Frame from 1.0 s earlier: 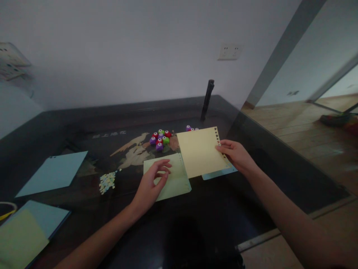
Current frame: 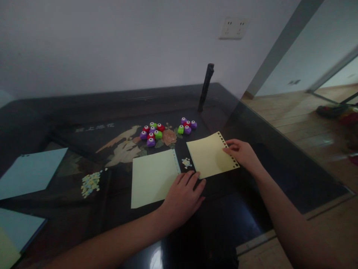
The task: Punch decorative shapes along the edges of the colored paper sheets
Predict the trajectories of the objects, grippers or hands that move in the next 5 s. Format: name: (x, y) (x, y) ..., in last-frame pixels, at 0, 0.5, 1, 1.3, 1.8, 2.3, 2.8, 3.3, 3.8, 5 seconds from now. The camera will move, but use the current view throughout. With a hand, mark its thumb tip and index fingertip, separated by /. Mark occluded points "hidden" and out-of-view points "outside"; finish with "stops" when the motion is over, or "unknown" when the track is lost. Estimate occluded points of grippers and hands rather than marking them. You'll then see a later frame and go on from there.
yellow paper sheet: (212, 155) (212, 156) (211, 158) (211, 161) (205, 171) stops
left hand: (202, 197)/(206, 181) (202, 197)/(205, 181) (202, 196)/(206, 180) (202, 196)/(205, 181) (203, 196)/(204, 181) (203, 197)/(206, 184) (187, 178)/(189, 172) (146, 172)/(144, 154) (146, 172)/(143, 155) (149, 166)/(154, 161)
right hand: (223, 149)/(224, 145) (222, 149)/(223, 144) (222, 150)/(222, 144) (221, 147)/(221, 140) (200, 139)/(200, 139) (201, 142)/(201, 142) (196, 138)/(195, 141) (171, 160)/(168, 147) (172, 159)/(170, 152) (179, 169)/(181, 169)

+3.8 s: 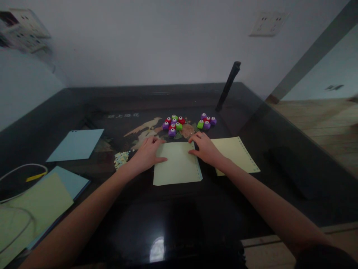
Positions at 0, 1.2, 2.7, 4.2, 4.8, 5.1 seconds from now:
pale green paper sheet: (177, 163) (184, 160) (222, 126) (226, 116) (220, 120) (219, 121)
purple craft punch: (172, 132) (172, 132) (183, 132) (202, 151) stops
left hand: (166, 158)/(165, 143) (173, 151)/(176, 148) (184, 136)/(184, 130) (207, 156)/(204, 149) (206, 156)/(202, 155) (207, 157)/(204, 156)
right hand: (191, 150)/(189, 143) (200, 157)/(200, 159) (224, 138)/(225, 139) (228, 134)/(232, 136) (223, 138)/(227, 143) (222, 138)/(225, 142)

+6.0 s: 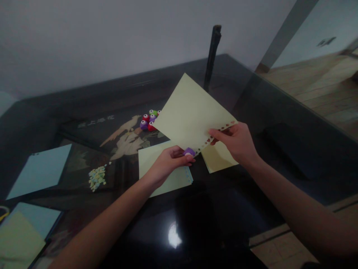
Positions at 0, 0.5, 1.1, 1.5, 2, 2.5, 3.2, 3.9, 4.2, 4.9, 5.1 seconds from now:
pale green paper sheet: (193, 116) (193, 116) (192, 116) (193, 117) (192, 117) (192, 117) (191, 117) (191, 118) (192, 117) (207, 104) (205, 105)
left hand: (194, 156)/(191, 155) (194, 158)/(191, 154) (195, 158)/(193, 155) (195, 156)/(193, 154) (194, 156)/(192, 156) (194, 154)/(191, 155) (195, 156)/(191, 158) (197, 158)/(196, 157) (198, 160)/(195, 156) (191, 164)/(195, 148) (187, 163)/(197, 150)
right hand: (208, 131)/(210, 137) (206, 133)/(209, 137) (207, 132)/(208, 138) (207, 132)/(208, 139) (207, 133)/(208, 137) (206, 133)/(207, 134) (206, 134)/(209, 138) (206, 134)/(208, 136) (207, 132)/(208, 134) (217, 123)/(218, 125) (216, 124)/(217, 125)

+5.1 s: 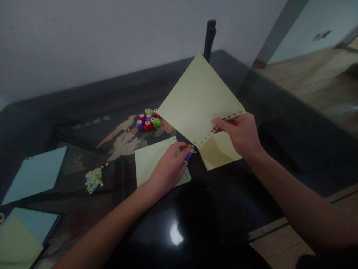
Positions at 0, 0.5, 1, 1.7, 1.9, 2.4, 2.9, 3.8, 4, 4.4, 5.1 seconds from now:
pale green paper sheet: (201, 102) (201, 102) (203, 100) (236, 80) (238, 81) (231, 116) (231, 138) (222, 143) (223, 144) (216, 149) (216, 149)
purple craft punch: (187, 157) (186, 155) (182, 149) (176, 138) (180, 128) (185, 117) stops
left hand: (184, 161)/(194, 148) (189, 161)/(194, 148) (189, 155)/(188, 143) (181, 142)/(181, 132) (183, 132)/(184, 125) (186, 121)/(184, 115) (195, 112)/(196, 116) (196, 131)/(197, 128) (196, 131)/(197, 129) (199, 119)/(201, 120) (144, 157)/(142, 151)
right hand: (213, 121)/(214, 122) (212, 120)/(215, 124) (214, 119)/(216, 121) (236, 103)/(238, 102) (240, 100)/(242, 100) (238, 115)/(234, 110) (235, 123)/(234, 119) (228, 130)/(228, 124) (229, 130)/(228, 123) (230, 127)/(229, 120) (174, 150)/(171, 141)

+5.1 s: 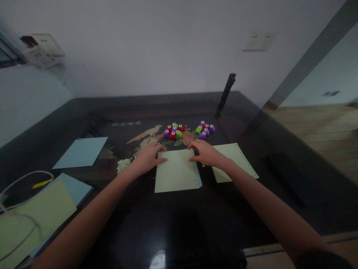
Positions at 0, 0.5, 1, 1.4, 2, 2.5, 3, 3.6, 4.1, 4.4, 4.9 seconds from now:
pale green paper sheet: (177, 170) (177, 170) (178, 170) (176, 167) (177, 158) (179, 160) (179, 158) (178, 160) (179, 160) (178, 160) (185, 155)
red craft punch: (181, 128) (181, 128) (181, 128) (181, 128) (181, 128) (181, 128) (181, 128) (181, 128) (183, 127) (185, 123) (230, 144)
left hand: (166, 159)/(165, 154) (166, 162)/(166, 153) (166, 162)/(166, 153) (165, 158)/(163, 155) (166, 156)/(168, 154) (172, 162)/(172, 161) (170, 163)/(174, 156) (170, 164)/(174, 158) (171, 164)/(175, 156) (171, 164)/(174, 158) (182, 162)/(180, 163)
right hand: (191, 159)/(190, 151) (189, 162)/(187, 151) (190, 161)/(189, 156) (188, 155)/(189, 153) (190, 145)/(193, 144) (194, 141)/(195, 143) (195, 134)/(195, 136) (180, 127)/(181, 126) (181, 130)/(182, 129) (182, 126)/(183, 125) (224, 149)/(224, 138)

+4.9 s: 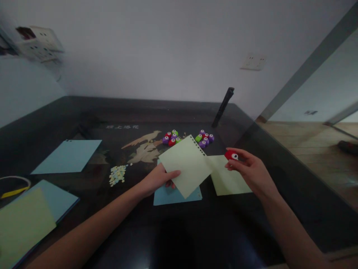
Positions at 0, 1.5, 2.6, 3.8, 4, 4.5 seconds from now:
red craft punch: (232, 155) (217, 169) stops
left hand: (183, 172)/(180, 173) (183, 177)/(178, 186) (184, 180)/(179, 189) stops
right hand: (226, 161)/(226, 149) (217, 170)/(216, 166) stops

